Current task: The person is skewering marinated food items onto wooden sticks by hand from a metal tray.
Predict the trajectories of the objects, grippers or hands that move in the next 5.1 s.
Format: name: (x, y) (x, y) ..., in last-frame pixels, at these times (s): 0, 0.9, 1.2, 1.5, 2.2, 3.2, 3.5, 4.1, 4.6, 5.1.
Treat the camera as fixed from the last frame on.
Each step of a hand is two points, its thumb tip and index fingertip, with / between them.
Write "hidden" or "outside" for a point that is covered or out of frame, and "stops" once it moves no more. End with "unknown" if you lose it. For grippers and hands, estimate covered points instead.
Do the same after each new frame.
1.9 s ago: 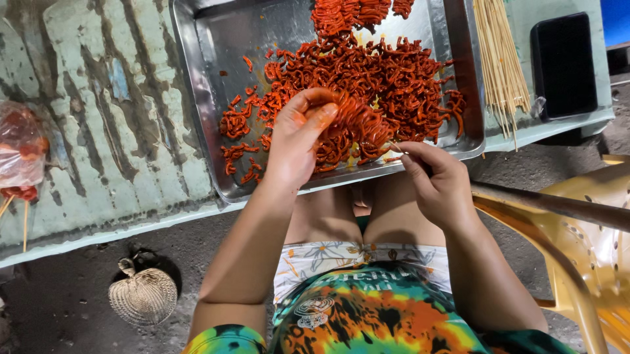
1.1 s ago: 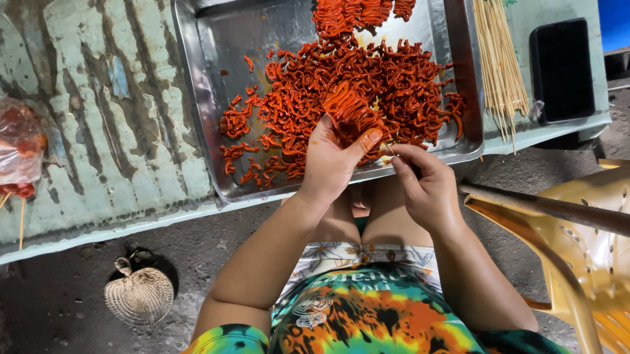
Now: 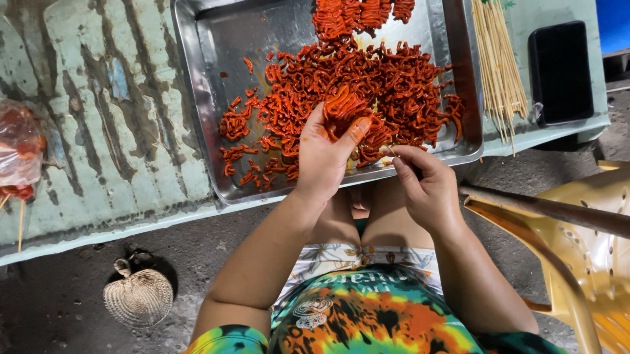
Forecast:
left hand: (364, 123)/(357, 104) (325, 104)/(327, 96) (333, 105)/(332, 95) (323, 118)/(327, 102) (310, 102)/(302, 86) (311, 112)/(310, 100) (316, 117)/(317, 107) (333, 146)/(327, 111) (312, 106)/(308, 99) (318, 102)/(322, 96)

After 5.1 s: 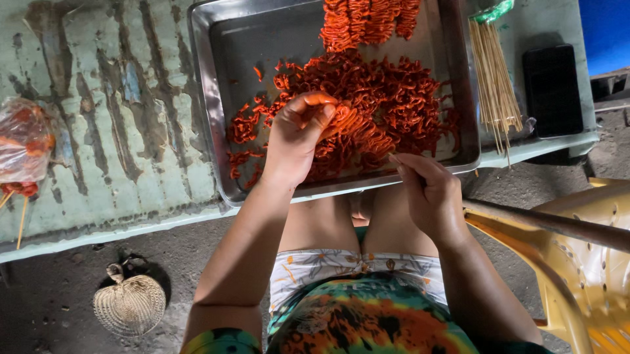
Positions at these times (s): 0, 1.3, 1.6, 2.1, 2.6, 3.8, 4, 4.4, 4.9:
wooden skewer loaded with red marinated intestines: (358, 129) (360, 131) (362, 132) (361, 113) (360, 113) (358, 113) (345, 91) (352, 24) (341, 26)
left hand: (329, 108)/(333, 102) (328, 116)/(327, 106) (335, 118)/(337, 111) (372, 137)/(367, 119) (377, 134)/(369, 119) (367, 123)/(362, 105) (351, 100)/(353, 89) (344, 44)/(362, 27) (323, 21)/(342, 2)
right hand: (402, 165)/(397, 154) (399, 167)/(396, 156) (397, 167)/(394, 157) (396, 162)/(391, 156) (394, 163)/(390, 156) (390, 163)/(387, 156) (404, 165)/(399, 148) (438, 189)/(429, 166) (481, 180)/(450, 180)

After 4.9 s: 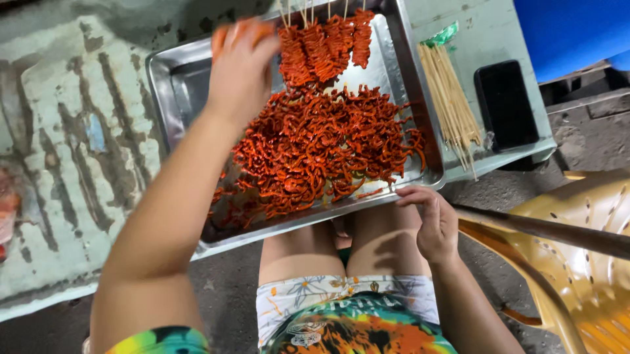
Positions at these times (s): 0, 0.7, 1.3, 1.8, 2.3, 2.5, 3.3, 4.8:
thin wooden skewer: hidden hidden hidden (475, 154) (500, 168) (463, 181) (410, 157) (337, 184)
left hand: (264, 66)/(277, 48) (269, 196)/(266, 185) (271, 198)/(268, 187) (271, 196)/(268, 185) (312, 148)/(290, 111) (346, 159)/(332, 127) (271, 192)/(277, 169) (300, 167)/(298, 159)
right hand: (427, 190)/(401, 193) (467, 144)/(476, 137) (467, 155)/(469, 136) (477, 163)/(486, 159) (498, 227)/(501, 202) (452, 211)/(451, 190) (415, 192)/(397, 179) (385, 218)/(364, 192)

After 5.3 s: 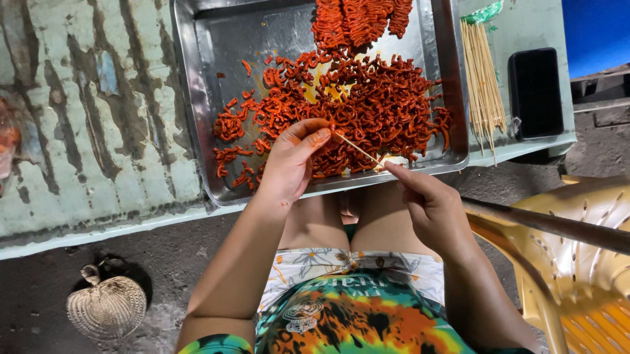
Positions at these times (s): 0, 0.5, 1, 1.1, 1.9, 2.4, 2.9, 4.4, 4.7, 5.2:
thin wooden skewer: (361, 151) (362, 154) (359, 160) (358, 162) (380, 149) (361, 146) (362, 148) (361, 149) (360, 150) (360, 156)
red marinated intestine strand: (329, 128) (330, 130) (341, 146) (343, 148) (321, 111) (328, 122) (329, 123) (332, 125) (329, 124) (354, 145)
left hand: (323, 134)/(327, 126) (325, 137)/(329, 130) (341, 153)/(347, 147) (345, 156)/(351, 151) (326, 118)/(322, 115) (325, 122)/(328, 117) (326, 127)/(330, 119) (318, 127)/(320, 119) (322, 131)/(324, 120) (348, 149)/(352, 141)
right hand: (411, 193)/(390, 164) (411, 193)/(390, 165) (398, 194)/(380, 166) (397, 194)/(379, 166) (419, 191)/(403, 161) (409, 187)/(390, 158) (408, 186)/(391, 158) (409, 191)/(391, 160) (407, 191)/(389, 162) (403, 191)/(385, 165)

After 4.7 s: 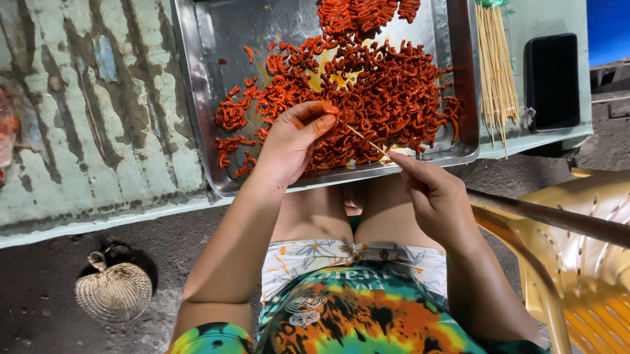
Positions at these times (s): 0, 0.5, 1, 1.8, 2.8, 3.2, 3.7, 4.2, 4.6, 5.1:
red marinated intestine strand: (334, 112) (359, 135) (360, 136) (347, 128) (334, 115) (335, 115) (334, 116) (335, 120) (336, 116) (348, 124)
left hand: (327, 120)/(329, 108) (353, 139)/(357, 130) (353, 143)/(352, 124) (344, 132)/(339, 112) (325, 121)/(324, 111) (325, 124)/(323, 114) (324, 123)/(322, 111) (325, 121)/(326, 114) (324, 121)/(324, 112) (339, 130)/(342, 122)

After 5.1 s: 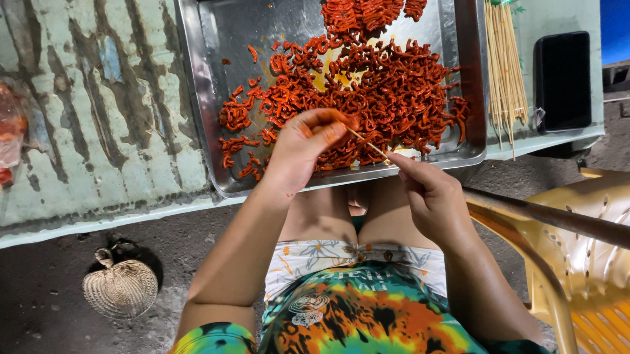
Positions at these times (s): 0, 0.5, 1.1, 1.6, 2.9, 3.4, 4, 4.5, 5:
thin wooden skewer: (368, 143) (367, 141) (360, 135) (391, 125) (412, 117) (423, 117) (414, 118) (404, 118) (367, 126)
red marinated intestine strand: (349, 123) (364, 134) (371, 139) (399, 134) (419, 126) (429, 128) (420, 127) (411, 127) (379, 134)
long red marinated intestine strand: hidden hidden hidden hidden hidden hidden (323, 101) (268, 69) (310, 96)
left hand: (340, 129)/(344, 121) (354, 136)/(360, 131) (364, 140)/(370, 135) (351, 157)/(310, 106) (285, 153)/(297, 144) (361, 134)/(361, 126) (312, 106)/(312, 99) (287, 83)/(279, 62) (300, 102)/(305, 89)
right hand: (409, 180)/(392, 153) (402, 176)/(393, 153) (388, 163)/(389, 156) (414, 157)/(415, 152) (433, 151)/(430, 148) (441, 155)/(439, 145) (435, 156)/(432, 147) (426, 153)/(420, 144) (411, 164)/(399, 140)

